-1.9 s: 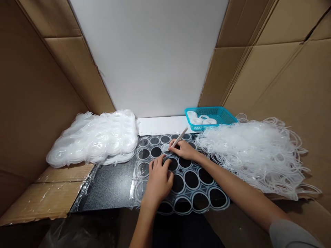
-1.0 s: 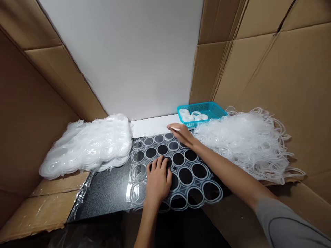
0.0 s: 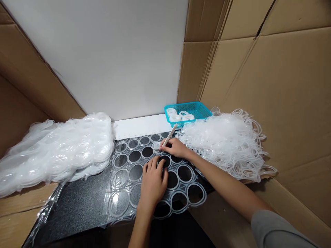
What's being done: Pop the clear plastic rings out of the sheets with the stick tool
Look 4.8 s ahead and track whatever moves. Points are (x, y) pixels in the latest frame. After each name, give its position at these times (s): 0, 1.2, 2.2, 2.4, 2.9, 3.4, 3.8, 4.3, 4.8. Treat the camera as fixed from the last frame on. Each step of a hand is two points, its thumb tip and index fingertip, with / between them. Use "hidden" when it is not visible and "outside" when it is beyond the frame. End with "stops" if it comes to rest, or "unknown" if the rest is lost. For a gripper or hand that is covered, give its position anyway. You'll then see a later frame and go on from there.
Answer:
white stick tool: (169, 136) (182, 130) (182, 132) (182, 134) (176, 125) (175, 132) (175, 132) (173, 125) (165, 130)
clear plastic ring sheet: (153, 177) (151, 176) (151, 177) (151, 178) (150, 176) (146, 179) stops
left hand: (164, 168)/(166, 161) (179, 164)/(178, 153) (179, 164)/(177, 154) (180, 164)/(177, 153) (177, 174)/(176, 159) (173, 175)/(172, 166) (174, 167)/(170, 156) (174, 170)/(171, 157) (173, 171)/(175, 163)
right hand: (160, 148)/(160, 149) (171, 142)/(173, 142) (172, 144)/(174, 144) (172, 143)/(172, 145) (174, 122)/(167, 123) (164, 143)/(166, 144) (165, 143)/(166, 144) (172, 126)/(167, 127) (160, 132)/(157, 133)

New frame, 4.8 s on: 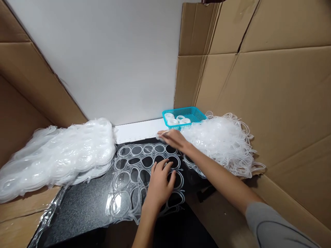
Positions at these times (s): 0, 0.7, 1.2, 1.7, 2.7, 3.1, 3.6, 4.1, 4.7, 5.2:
white stick tool: (164, 133) (169, 139) (163, 128) (157, 140) (152, 132) (142, 145) (145, 142) (140, 147) (134, 147) (138, 144)
clear plastic ring sheet: (146, 179) (147, 181) (148, 180) (148, 181) (149, 181) (150, 182) (150, 183) (151, 182) (150, 184) (153, 185)
left hand: (173, 171)/(174, 163) (165, 172)/(162, 161) (167, 174)/(164, 162) (158, 173)/(153, 162) (158, 174)/(155, 162) (144, 171)/(143, 161) (142, 174)/(140, 165) (143, 175)/(141, 165) (135, 169)/(135, 159) (137, 173)/(136, 162)
right hand: (159, 135)/(157, 136) (158, 149)/(159, 150) (161, 128)/(157, 130) (147, 150)/(151, 151) (153, 131)/(148, 131) (134, 152)/(135, 153) (134, 152)/(137, 152) (140, 145)/(136, 146) (127, 153)/(125, 155) (128, 155)/(129, 157)

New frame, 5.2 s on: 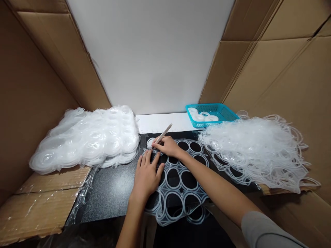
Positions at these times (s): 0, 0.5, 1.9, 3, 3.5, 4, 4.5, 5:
white stick tool: (163, 134) (163, 135) (314, 102) hidden hidden hidden (190, 146) (183, 110)
clear plastic ring sheet: (177, 178) (178, 179) (170, 167) hidden hidden (173, 167) (173, 168) (165, 153)
left hand: (161, 163)/(159, 152) (161, 163)/(159, 152) (159, 156)/(153, 146) unknown
right hand: (152, 144)/(152, 146) (153, 145)/(152, 147) (284, 108)/(272, 109) unknown

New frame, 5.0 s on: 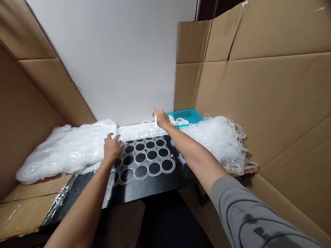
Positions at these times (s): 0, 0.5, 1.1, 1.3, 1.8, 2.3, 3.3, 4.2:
white stick tool: (156, 120) (162, 170) (155, 181) (154, 180) (156, 183) (159, 179) (155, 175) (149, 159)
clear plastic ring sheet: (142, 158) (140, 159) (135, 168) (134, 168) (138, 168) (141, 167) (141, 161) (142, 149)
left hand: (120, 140)/(121, 135) (137, 172)/(136, 161) (141, 188)/(133, 171) (143, 189)/(130, 173) (152, 202)/(136, 174) (151, 209)/(139, 173) (148, 207)/(147, 166) (149, 167)/(145, 151)
right hand: (153, 115)/(152, 117) (150, 171)/(145, 165) (151, 182)/(151, 166) (150, 184)/(149, 166) (151, 187)/(151, 168) (154, 186)/(154, 166) (149, 180)/(153, 160) (143, 164)/(147, 148)

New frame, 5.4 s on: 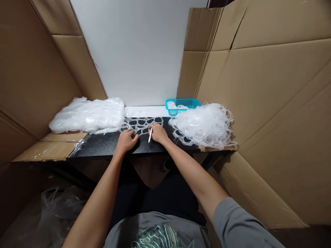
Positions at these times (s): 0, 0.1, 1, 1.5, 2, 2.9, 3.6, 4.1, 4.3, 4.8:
white stick tool: (150, 135) (151, 135) (159, 135) (159, 135) (168, 130) (169, 125) (168, 126) stops
left hand: (138, 135)/(136, 138) (138, 136)/(135, 141) (135, 135)/(138, 134) (135, 135)/(136, 132) (135, 135)/(137, 134) (156, 141)/(155, 137) stops
right hand: (149, 130)/(147, 129) (149, 131)/(148, 131) (152, 132)/(150, 133) (152, 131)/(150, 133) (155, 124)/(152, 129) (158, 131)/(157, 133) (158, 132)/(157, 134) stops

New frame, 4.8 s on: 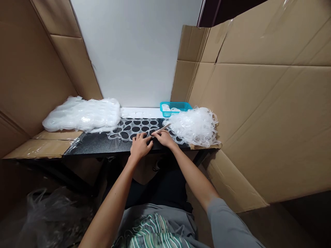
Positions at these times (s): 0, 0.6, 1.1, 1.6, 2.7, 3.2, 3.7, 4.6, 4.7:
white stick tool: (162, 129) (163, 134) (165, 130) (167, 131) (168, 135) (168, 135) (168, 142) (169, 137) (168, 138)

